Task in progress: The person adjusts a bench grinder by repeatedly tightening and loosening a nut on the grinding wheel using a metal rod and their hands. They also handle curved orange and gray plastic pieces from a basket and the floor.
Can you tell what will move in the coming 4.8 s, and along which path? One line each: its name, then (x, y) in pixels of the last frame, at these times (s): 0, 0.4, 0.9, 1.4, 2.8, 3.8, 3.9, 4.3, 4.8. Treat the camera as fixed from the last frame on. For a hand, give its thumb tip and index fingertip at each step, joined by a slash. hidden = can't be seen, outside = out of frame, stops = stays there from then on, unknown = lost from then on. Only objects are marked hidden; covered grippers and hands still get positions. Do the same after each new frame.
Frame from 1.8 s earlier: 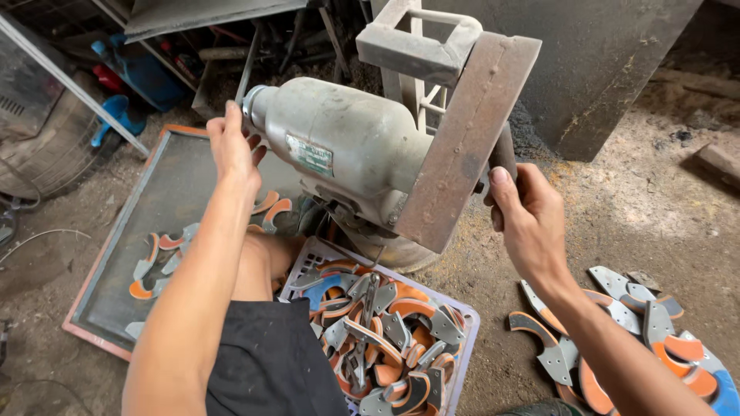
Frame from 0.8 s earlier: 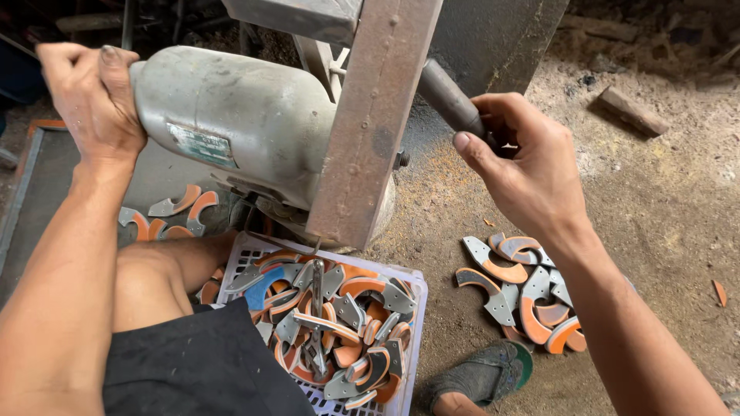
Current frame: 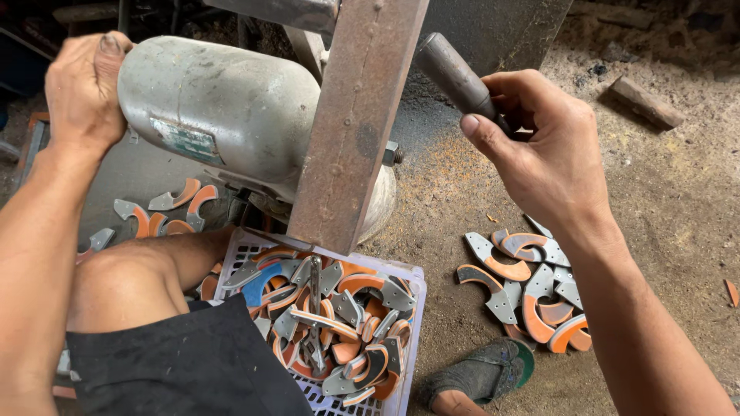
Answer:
dark metal rod tool with thick cylindrical handle: (465, 88) (463, 74) (453, 71) (464, 49) (478, 21) (419, 128) (417, 134) (422, 127) (457, 73)
left hand: (112, 49)/(123, 69) (111, 49)/(125, 69) (67, 57)/(91, 45) (372, 205)/(368, 199) (369, 213)/(367, 204) (205, 205)/(207, 197) (98, 134)/(90, 140) (113, 36)/(142, 56) (98, 53)/(132, 64)
right hand: (464, 124)/(478, 92) (465, 109)/(481, 67) (452, 93)/(459, 48) (464, 77)/(473, 28) (473, 66)/(491, 26) (393, 167)/(396, 146) (390, 167)/(398, 152) (394, 160)/(397, 147) (450, 101)/(447, 107)

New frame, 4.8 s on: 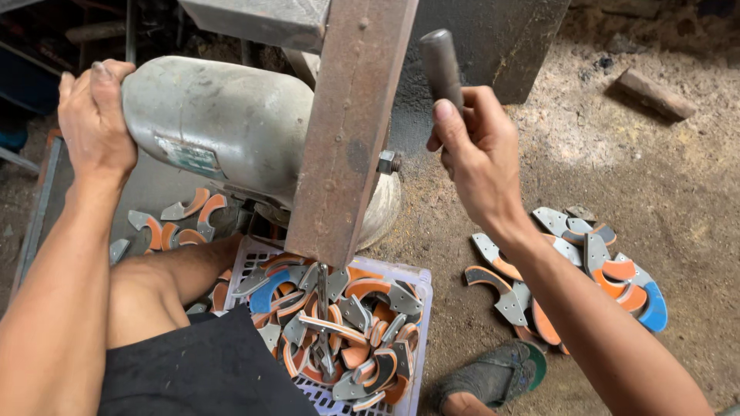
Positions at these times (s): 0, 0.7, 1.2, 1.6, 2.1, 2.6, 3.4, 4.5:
dark metal rod tool with thick cylindrical handle: (445, 83) (479, 50) (462, 55) (444, 73) (456, 56) (457, 58) (451, 56) (445, 63)
left hand: (99, 79)/(133, 87) (114, 59)/(106, 78) (103, 42)/(142, 69) (111, 43)/(133, 71) (107, 39)/(131, 71) (117, 39)/(151, 71) (100, 40)/(117, 70) (98, 42)/(133, 69)
right hand: (439, 111)/(438, 116) (478, 78)/(472, 86) (451, 99)/(471, 67) (450, 103)/(464, 70) (463, 98)/(479, 63) (465, 96)/(484, 61) (464, 100)/(481, 68) (449, 89)/(454, 42)

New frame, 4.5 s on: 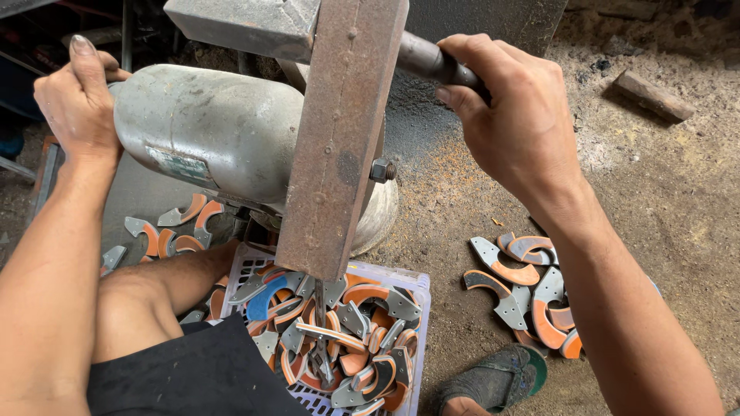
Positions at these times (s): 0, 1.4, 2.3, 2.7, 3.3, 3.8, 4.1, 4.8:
dark metal rod tool with thick cylindrical handle: (435, 64) (418, 92) (506, 60) (366, 142) (417, 167) (426, 166) (415, 162) (400, 199)
left hand: (80, 44)/(119, 72) (347, 230)/(346, 217) (350, 231)/(348, 221) (354, 248)/(355, 225) (173, 190)/(136, 131) (215, 112)/(212, 94) stops
right hand: (439, 90)/(444, 43) (434, 107)/(426, 76) (509, 66)/(515, 47) (486, 95)/(507, 84) (474, 99)/(506, 78) (406, 167)/(416, 168) (387, 171)/(391, 172) (376, 189)/(389, 163)

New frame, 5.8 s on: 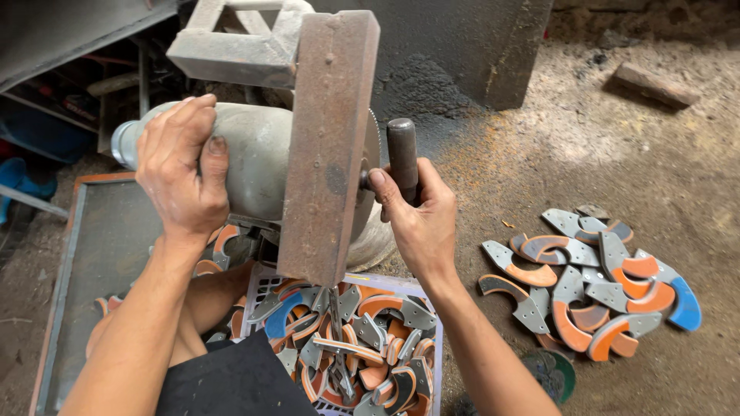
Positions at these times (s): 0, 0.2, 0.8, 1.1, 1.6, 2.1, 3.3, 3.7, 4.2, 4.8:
dark metal rod tool with thick cylindrical handle: (404, 164) (397, 163) (431, 167) (417, 242) (359, 338) (359, 338) (359, 338) (359, 338) (359, 338) hidden
left hand: (225, 133)/(216, 119) (218, 136)/(214, 116) (221, 134)/(214, 118) (226, 134)/(219, 118) (214, 155)/(211, 122) (363, 260)/(319, 205) (363, 249)/(328, 203) (361, 249)/(328, 209) (362, 250)/(327, 208) (384, 281)/(269, 192)
right hand: (372, 175)/(384, 174) (368, 176)/(377, 177) (410, 170)/(429, 153) (410, 252)/(433, 244) (364, 179)/(371, 179) (368, 184)/(370, 169) (367, 189)/(371, 172) (370, 179)/(375, 169) (371, 191)/(373, 166) (380, 342)/(383, 338)

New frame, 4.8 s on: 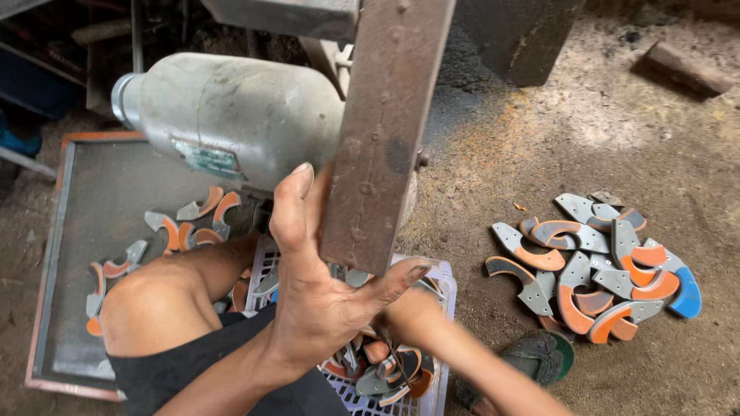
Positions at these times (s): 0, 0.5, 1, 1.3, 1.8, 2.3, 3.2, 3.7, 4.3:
dark metal rod tool with thick cylindrical handle: hidden hidden (557, 85) (490, 31) (470, 56) (469, 61) (452, 72) outside (444, 74)
left hand: (421, 268)/(305, 166) (406, 261)/(305, 171) (403, 263)/(307, 176) (403, 260)/(310, 178) (400, 261)/(311, 183) (402, 260)/(313, 181) stops
right hand: (386, 322)/(389, 317) (380, 342)/(383, 310) (586, 142)/(594, 127) (506, 64)/(508, 29) (499, 77)/(492, 53) (491, 77)/(484, 55) (481, 101)/(470, 91) (512, 65)/(507, 49) (451, 107)/(450, 117)

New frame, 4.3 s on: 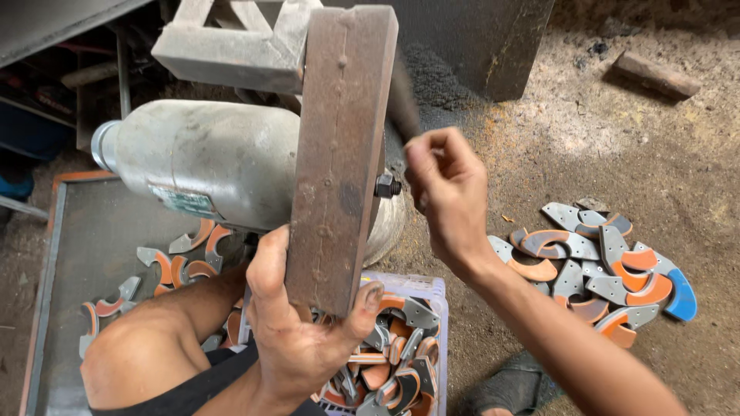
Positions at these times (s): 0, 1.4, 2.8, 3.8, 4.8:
thin grinding disc: (379, 164) (389, 140) (388, 144) (388, 139) hidden
left hand: (378, 285)/(288, 218) (387, 285)/(296, 205) (384, 284)/(297, 215) (384, 286)/(297, 219) (386, 289)/(294, 224)
right hand: (420, 134)/(421, 142) (378, 192)/(387, 162) (380, 181)/(389, 167) (376, 199)/(381, 180) (410, 337)/(405, 318)

